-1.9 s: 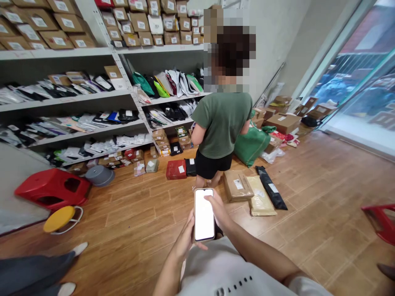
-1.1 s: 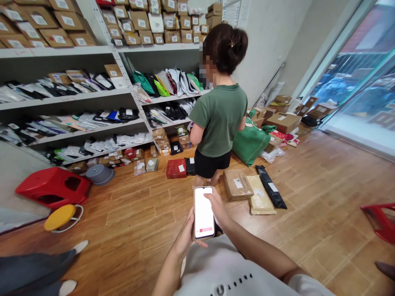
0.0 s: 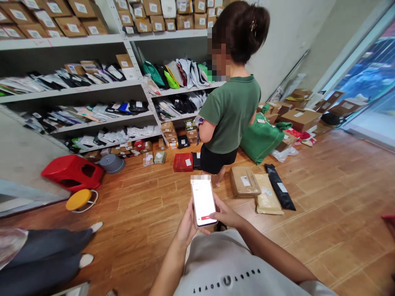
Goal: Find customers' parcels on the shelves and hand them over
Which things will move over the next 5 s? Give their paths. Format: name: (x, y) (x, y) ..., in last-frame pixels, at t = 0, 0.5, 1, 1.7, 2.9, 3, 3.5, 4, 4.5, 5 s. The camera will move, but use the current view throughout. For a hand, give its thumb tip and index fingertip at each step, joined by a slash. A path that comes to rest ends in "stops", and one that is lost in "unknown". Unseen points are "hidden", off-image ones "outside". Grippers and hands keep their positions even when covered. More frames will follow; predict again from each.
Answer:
smartphone: (204, 201) (194, 196) (166, 184) outside outside outside outside outside outside outside
left hand: (193, 203)/(195, 195) (190, 202)/(184, 191) (171, 198)/(157, 188) outside outside unknown
right hand: (210, 218)/(204, 194) (196, 187)/(192, 181) (162, 169)/(159, 170) (0, 292)/(9, 290) outside outside outside outside outside unknown

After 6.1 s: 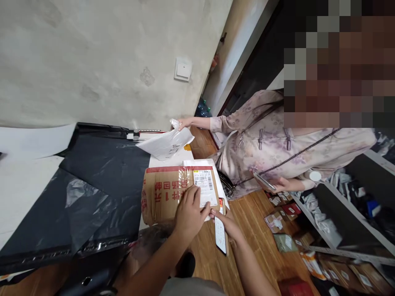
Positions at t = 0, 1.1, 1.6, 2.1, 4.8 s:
smartphone: (220, 228) (219, 226) (212, 226) (229, 229) (192, 258)
cardboard box with red printed characters: (179, 193) (180, 192) (145, 196) (143, 197) hidden
left hand: (206, 203)/(205, 190) (200, 202)/(204, 191) (127, 214)/(125, 210) (205, 206)/(209, 194) unknown
right hand: (211, 210)/(212, 204) (214, 208)/(213, 204) (205, 211)/(204, 200) (229, 214)/(221, 207) (169, 257)/(178, 236)

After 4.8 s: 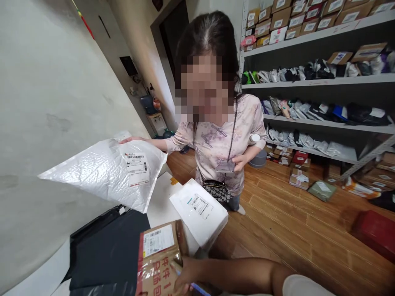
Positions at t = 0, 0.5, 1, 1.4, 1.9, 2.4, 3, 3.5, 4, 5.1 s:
smartphone: (193, 284) (244, 212) outside hidden hidden hidden hidden hidden hidden outside
right hand: outside/(173, 274) (232, 204)/(232, 196) outside unknown

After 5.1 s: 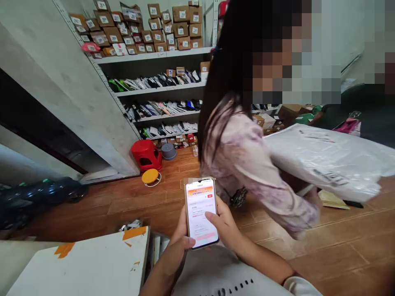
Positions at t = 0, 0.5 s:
smartphone: (202, 213) (179, 205)
left hand: (195, 240)/(189, 200) (169, 225)/(172, 193)
right hand: (205, 211)/(200, 200) (182, 200)/(178, 192)

